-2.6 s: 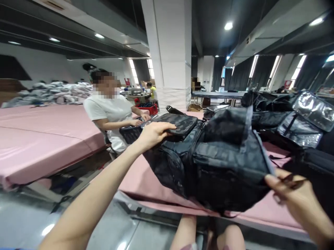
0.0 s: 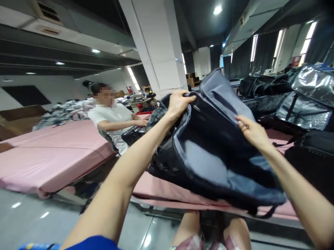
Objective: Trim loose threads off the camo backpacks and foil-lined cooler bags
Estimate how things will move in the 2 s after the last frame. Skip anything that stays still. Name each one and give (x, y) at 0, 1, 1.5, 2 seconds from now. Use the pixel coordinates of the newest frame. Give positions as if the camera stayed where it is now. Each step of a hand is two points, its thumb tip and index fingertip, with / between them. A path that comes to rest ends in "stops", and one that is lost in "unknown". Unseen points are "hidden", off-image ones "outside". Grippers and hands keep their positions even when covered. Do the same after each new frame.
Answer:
black camo backpack: (209, 149) (191, 159) (188, 168) (191, 177)
small black thread snips: hidden hidden (258, 167) (283, 146)
left hand: (193, 102)/(192, 102) (166, 152)/(163, 153) (166, 187)/(172, 180) (173, 216)/(178, 211)
right hand: (240, 123)/(236, 118) (183, 184)/(178, 180) (252, 168)/(254, 161) (264, 158)/(262, 152)

